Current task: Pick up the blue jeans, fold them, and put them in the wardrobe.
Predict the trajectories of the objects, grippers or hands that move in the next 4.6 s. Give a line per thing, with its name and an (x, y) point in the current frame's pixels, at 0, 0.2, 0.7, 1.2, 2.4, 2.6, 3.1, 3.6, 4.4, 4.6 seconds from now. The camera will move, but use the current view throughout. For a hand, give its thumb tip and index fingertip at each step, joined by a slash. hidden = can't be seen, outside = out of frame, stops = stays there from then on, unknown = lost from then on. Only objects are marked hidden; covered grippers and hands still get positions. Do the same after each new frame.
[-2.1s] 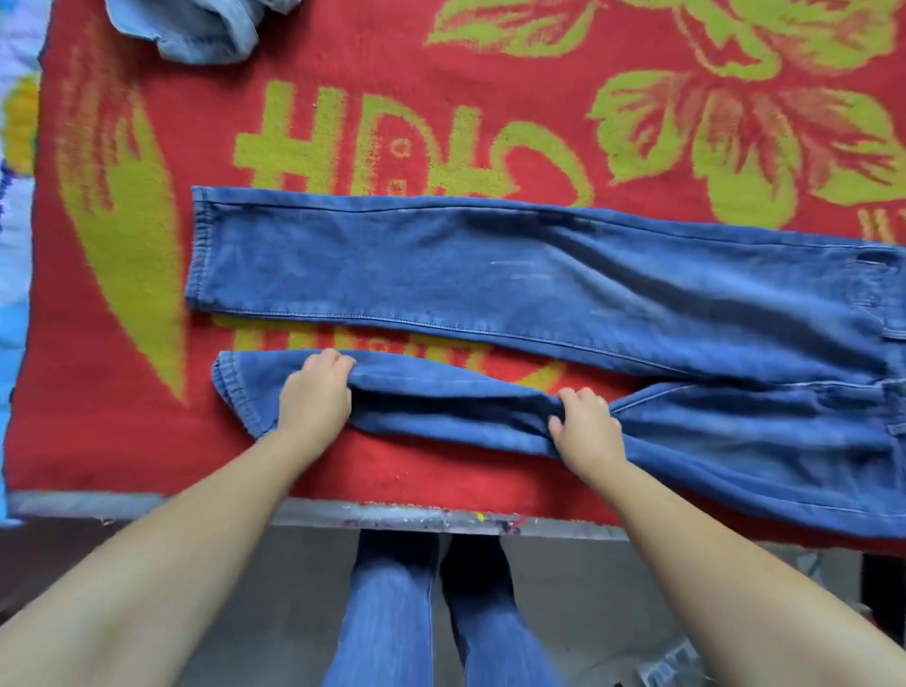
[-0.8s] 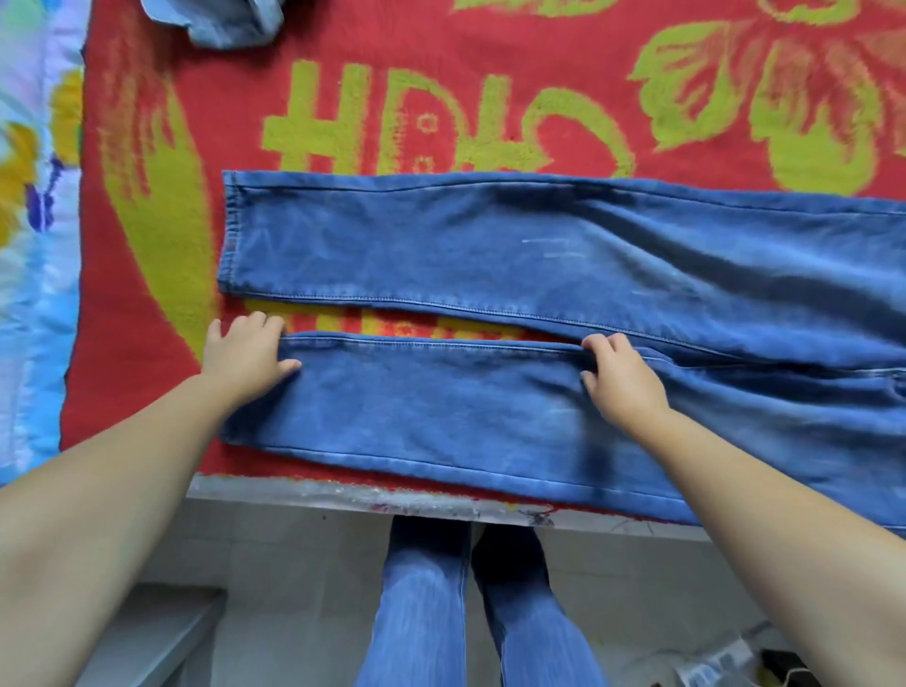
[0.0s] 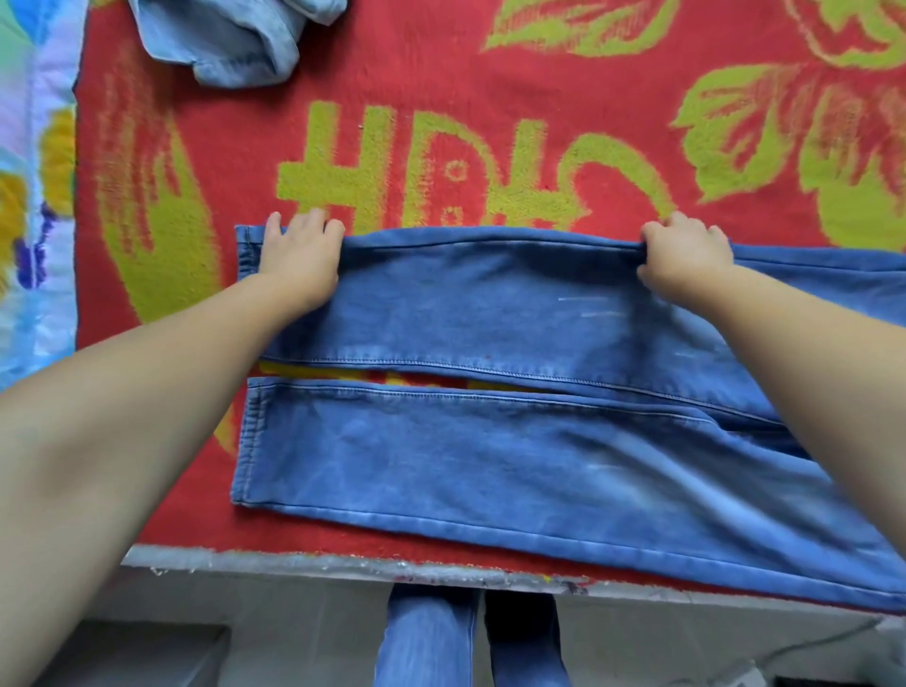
blue jeans: (637, 390) (644, 397) (666, 483) (668, 490) (699, 521) (698, 518) (694, 492) (704, 476) (693, 488) (709, 507)
left hand: (323, 266)/(327, 233) (297, 270)/(306, 250) (276, 526)/(296, 503) (566, 426)/(554, 424) (840, 606)/(845, 572) (759, 602)/(780, 555) (705, 591)/(760, 538) (553, 576)/(585, 552) (307, 437)/(288, 440) (320, 438)/(324, 432)
right hand: (652, 265)/(654, 242) (685, 268)/(690, 254) (644, 540)/(631, 537) (808, 434)/(753, 406) outside outside outside (746, 593)/(740, 561) (500, 430)/(503, 396) (497, 402)/(505, 398)

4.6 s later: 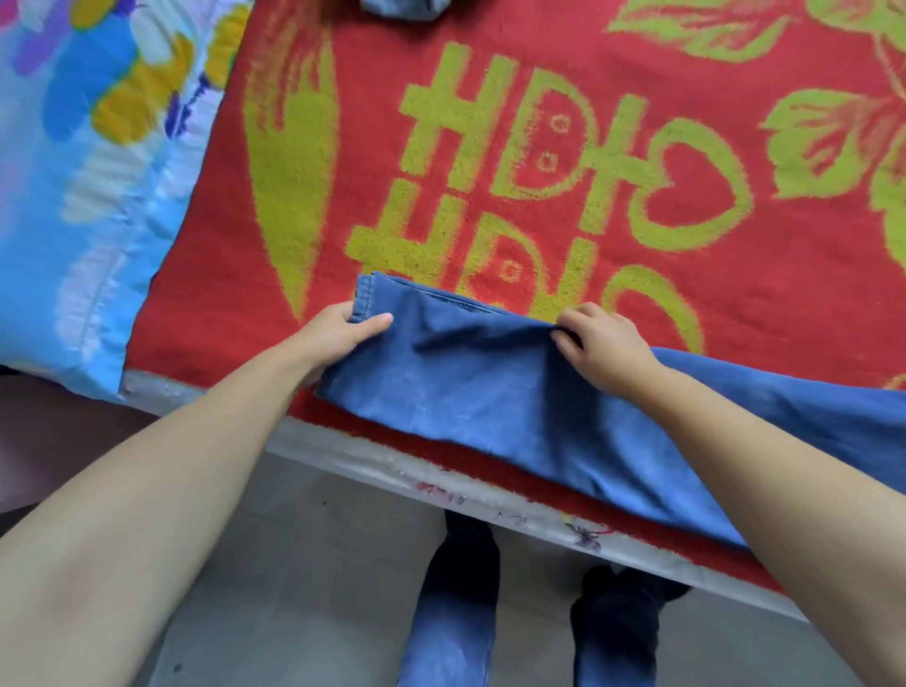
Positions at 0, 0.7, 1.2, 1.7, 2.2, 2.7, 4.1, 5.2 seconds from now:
blue jeans: (757, 439) (685, 429) (814, 460) (822, 475) (819, 475) outside outside outside
left hand: (387, 320)/(392, 316) (344, 309)/(336, 312) (580, 403)/(588, 328) (565, 422)/(550, 368) (521, 392)/(496, 339) (764, 467)/(781, 386) outside outside
right hand: (558, 326)/(564, 329) (456, 432)/(442, 385) (588, 332)/(563, 338) (661, 412)/(711, 379) (623, 457)/(671, 405) (810, 394)/(731, 376) outside outside

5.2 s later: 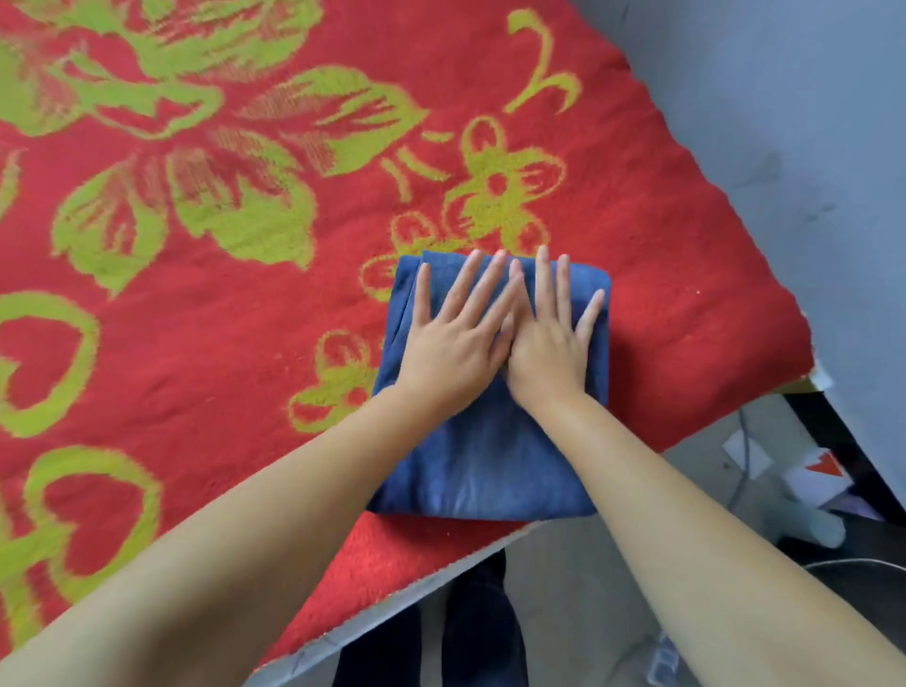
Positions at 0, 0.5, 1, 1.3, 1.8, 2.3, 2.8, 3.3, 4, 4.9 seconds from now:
blue jeans: (493, 397) (486, 385) (484, 384) (487, 371) (344, 314) hidden hidden hidden hidden outside
left hand: (499, 323)/(499, 274) (458, 359)/(440, 295) (431, 505)/(470, 436) (414, 495)/(457, 434) (273, 353)/(317, 215) unknown
right hand: (511, 315)/(519, 263) (529, 374)/(548, 325) (532, 493)/(518, 424) (531, 474)/(508, 404) (469, 342)/(383, 217) unknown

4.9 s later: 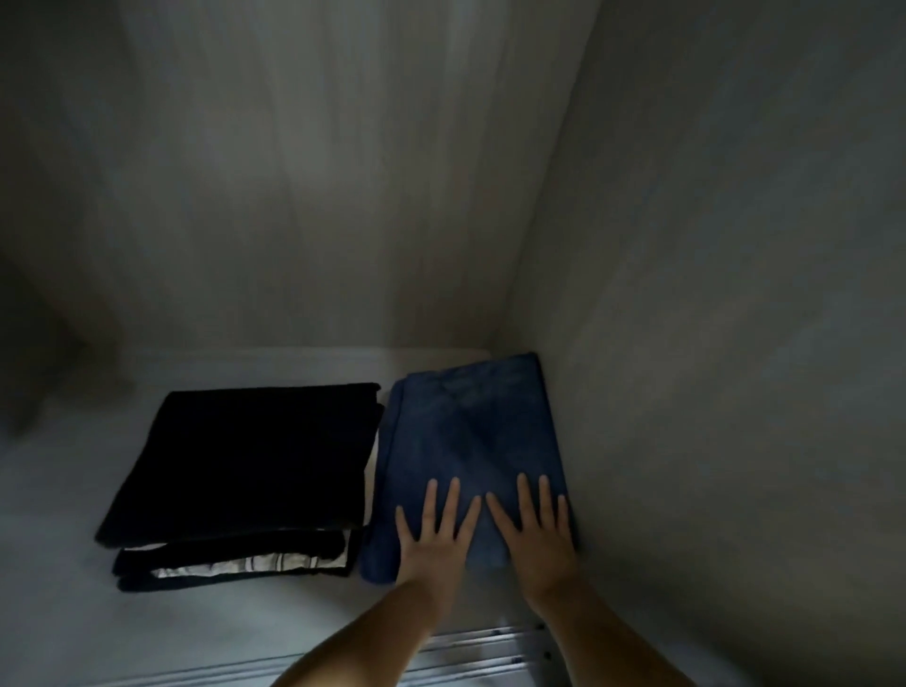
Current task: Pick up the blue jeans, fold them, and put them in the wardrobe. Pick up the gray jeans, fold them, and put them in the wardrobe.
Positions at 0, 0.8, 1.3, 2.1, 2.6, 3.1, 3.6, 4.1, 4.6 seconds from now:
blue jeans: (464, 460) (471, 509) (471, 509) hidden hidden hidden hidden hidden hidden

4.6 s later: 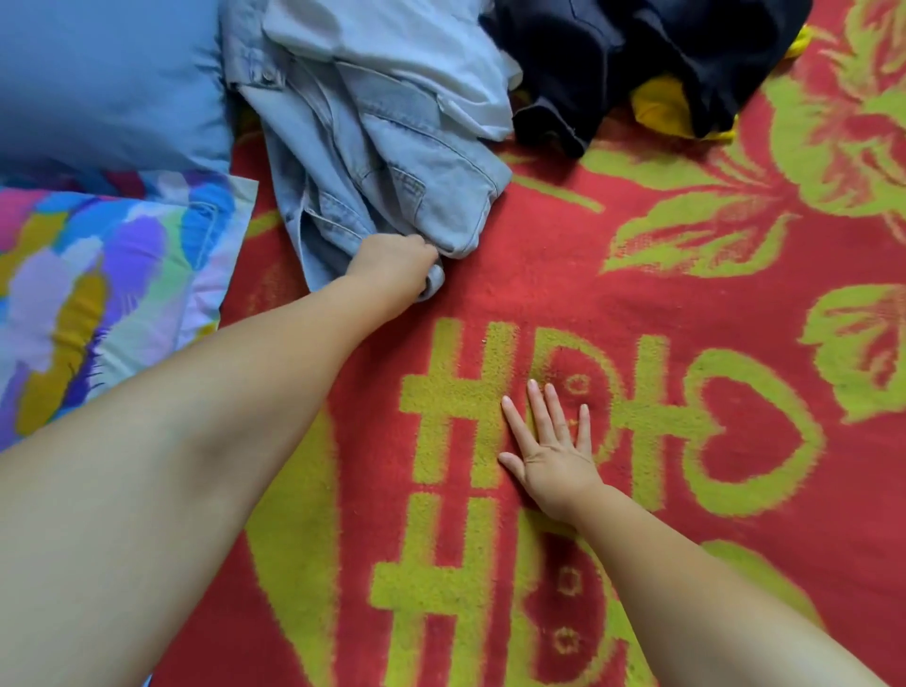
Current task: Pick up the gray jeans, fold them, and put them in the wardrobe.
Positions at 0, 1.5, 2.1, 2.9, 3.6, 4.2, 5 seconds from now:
white garment: (411, 50) (450, 385) (459, 303) stops

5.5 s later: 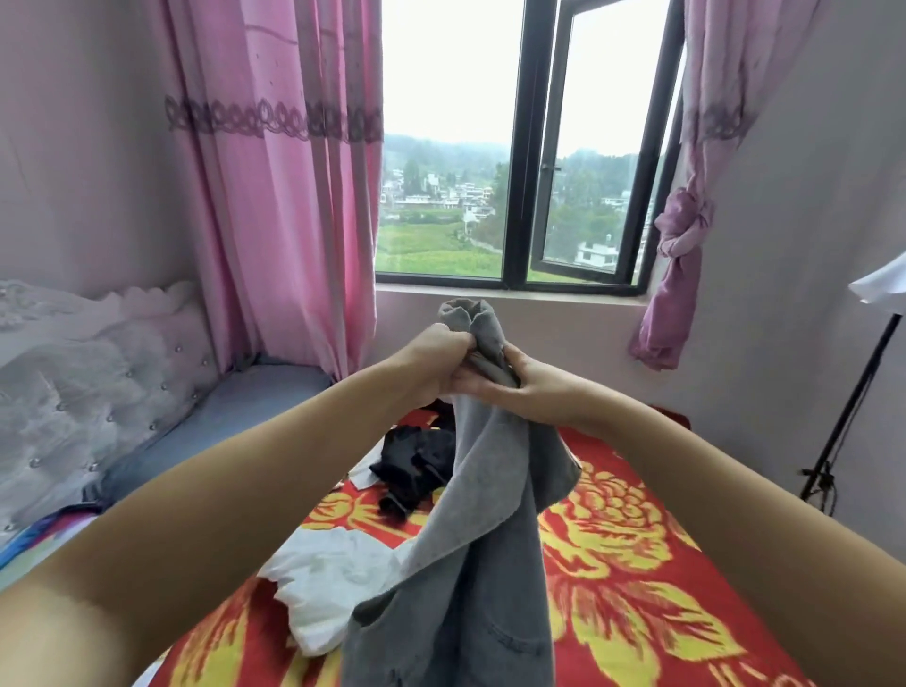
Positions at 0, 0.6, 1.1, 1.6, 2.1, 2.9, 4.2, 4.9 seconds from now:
gray denim garment: (474, 531) (540, 532) (533, 518) (517, 486) (485, 684) outside outside outside
left hand: (476, 352)/(493, 358) (487, 362)/(496, 352) (463, 327)/(469, 340) (460, 474)/(477, 472) outside outside outside outside
right hand: (466, 384)/(471, 352) (549, 444)/(531, 421) (559, 415)/(569, 421) (561, 509)/(570, 514) outside (518, 558)/(524, 560) outside outside

